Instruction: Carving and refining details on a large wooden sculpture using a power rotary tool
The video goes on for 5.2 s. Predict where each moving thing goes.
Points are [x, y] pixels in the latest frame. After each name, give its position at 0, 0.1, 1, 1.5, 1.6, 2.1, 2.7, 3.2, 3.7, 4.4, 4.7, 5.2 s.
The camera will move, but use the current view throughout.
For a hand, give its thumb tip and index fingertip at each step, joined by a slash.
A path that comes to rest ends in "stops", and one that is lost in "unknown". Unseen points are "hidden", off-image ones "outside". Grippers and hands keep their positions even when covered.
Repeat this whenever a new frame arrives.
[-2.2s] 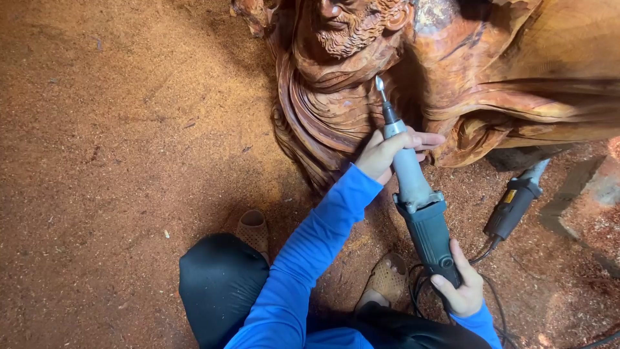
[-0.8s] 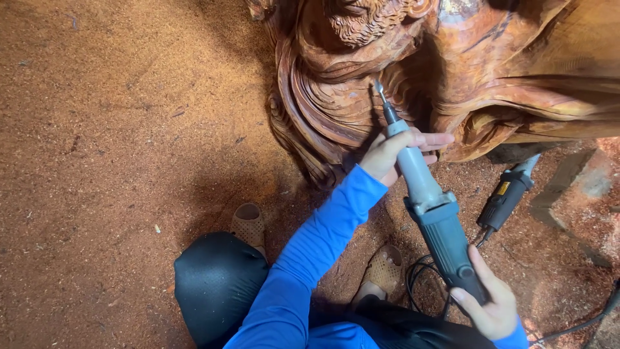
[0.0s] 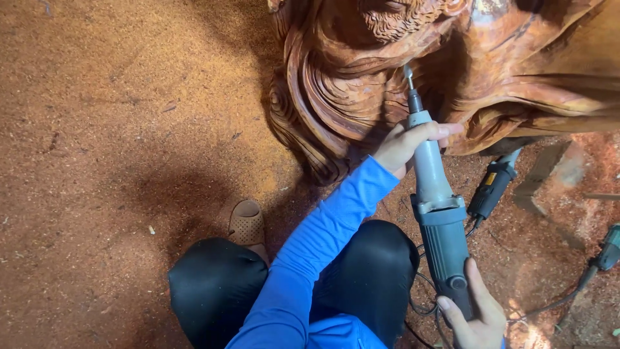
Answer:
teal and gray rotary die grinder: [437, 202] [437, 201] [431, 200] [433, 202] [430, 201] [430, 199] [421, 201] [435, 204] [440, 197] stops
left hand: [437, 131]/[456, 127] [437, 129]/[454, 130] [425, 134]/[426, 139] [427, 134]/[441, 134] [426, 135]/[429, 135] [419, 137]/[420, 141] [399, 141]/[413, 123] [428, 133]/[440, 127] [431, 124]/[443, 119] [435, 124]/[445, 123] [433, 125]/[445, 121] [429, 127]/[434, 125]
right hand: [440, 306]/[471, 264] [439, 305]/[470, 263] [441, 306]/[468, 261] [441, 307]/[471, 264] [441, 307]/[469, 263] [450, 307]/[473, 258] [455, 299]/[471, 254] [458, 310]/[481, 264] [459, 316]/[487, 265] [457, 319]/[488, 270] [455, 318]/[485, 270] [464, 315]/[491, 262]

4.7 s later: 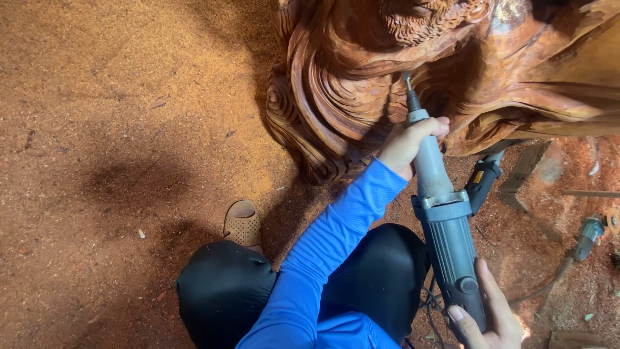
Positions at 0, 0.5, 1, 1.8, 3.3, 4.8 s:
teal and gray rotary die grinder: [440, 200] [440, 197] [443, 196] [441, 196] [441, 200] [450, 192]
left hand: [438, 126]/[447, 121] [432, 127]/[436, 125] [428, 127]/[443, 120] [425, 129]/[430, 130] [433, 131]/[442, 124] [450, 127]/[453, 135]
right hand: [452, 314]/[480, 268] [461, 311]/[486, 260] [470, 310]/[492, 259] [470, 311]/[492, 258] [465, 307]/[487, 258] [464, 278]/[488, 239]

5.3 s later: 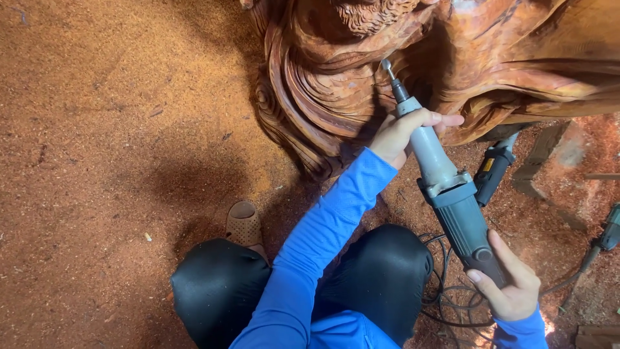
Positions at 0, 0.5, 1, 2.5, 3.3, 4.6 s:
teal and gray rotary die grinder: [445, 185] [443, 186] [440, 187] [422, 204] [416, 194] [422, 193]
left hand: [430, 120]/[435, 131] [424, 122]/[433, 127] [420, 125]/[449, 121] [418, 135]/[416, 118] [399, 126]/[400, 109] [406, 124]/[405, 110]
right hand: [470, 278]/[494, 234] [472, 281]/[495, 236] [471, 284]/[492, 239] [441, 300]/[463, 255] [446, 285]/[462, 241] [451, 290]/[469, 242]

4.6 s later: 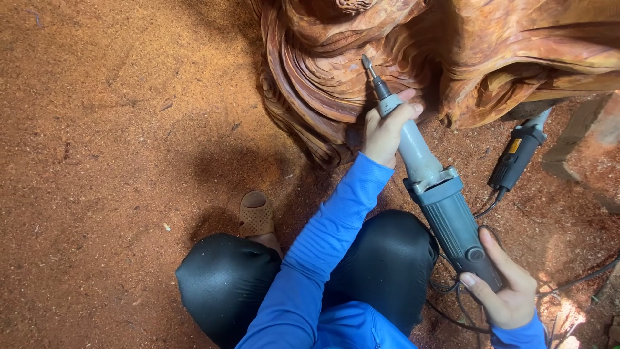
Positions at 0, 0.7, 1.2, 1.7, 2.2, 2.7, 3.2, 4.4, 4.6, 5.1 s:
left hand: [413, 110]/[413, 94] [430, 114]/[436, 107] [428, 103]/[431, 110] [437, 111]/[456, 104] [422, 111]/[434, 108] [425, 112]/[440, 107] [426, 112]/[443, 109] [428, 113]/[429, 117] [425, 114]/[426, 112] [418, 116]/[418, 116]
right hand: [464, 283]/[484, 234] [445, 283]/[471, 244] [443, 277]/[470, 237] [436, 285]/[465, 248] [435, 282]/[464, 243] [438, 283]/[467, 244] [437, 285]/[467, 246] [432, 282]/[462, 245] [432, 282]/[462, 245] [435, 286]/[463, 246]

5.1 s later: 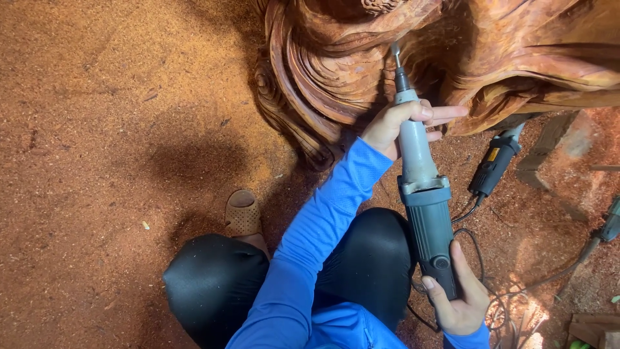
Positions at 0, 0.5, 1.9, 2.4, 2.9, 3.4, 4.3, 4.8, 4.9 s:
teal and gray rotary die grinder: [423, 185] [427, 187] [439, 183] [445, 183] stops
left hand: [422, 116]/[422, 116] [428, 115]/[429, 112] [432, 112]/[437, 113] [433, 112]/[455, 109] [432, 112]/[455, 109] [429, 113]/[430, 119] [433, 114]/[453, 110] [435, 113]/[456, 108] [441, 110]/[456, 108]
right hand: [429, 283]/[457, 245] [427, 289]/[460, 251] [454, 289]/[484, 245] [461, 287]/[490, 243] stops

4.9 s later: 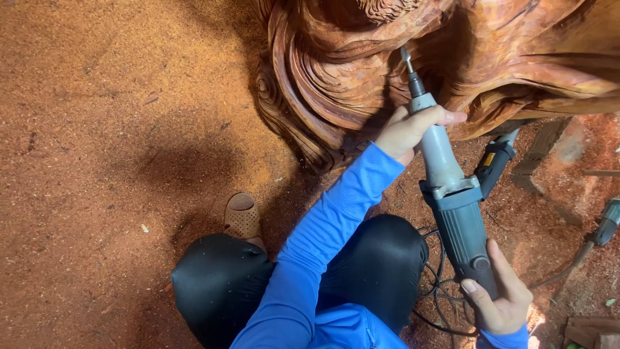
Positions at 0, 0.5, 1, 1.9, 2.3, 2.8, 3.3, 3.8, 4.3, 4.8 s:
teal and gray rotary die grinder: [450, 188] [447, 186] [448, 186] [441, 186] [439, 186] [420, 186] [425, 184] [424, 181] [422, 179] [426, 189]
left hand: [445, 116]/[458, 114] [438, 118]/[458, 112] [436, 121]/[461, 114] [432, 124]/[443, 128] [434, 122]/[452, 120] [410, 131]/[404, 107] [428, 119]/[422, 108] [427, 117]/[422, 105] [425, 117]/[422, 104] [438, 126]/[441, 122]
right hand: [464, 286]/[492, 243] [466, 285]/[491, 241] [467, 285]/[492, 241] [463, 278]/[485, 234] [454, 273]/[479, 234] [447, 255]/[458, 219] [440, 262]/[455, 227] [443, 262]/[455, 225] [441, 261]/[453, 224] [431, 261]/[450, 229]

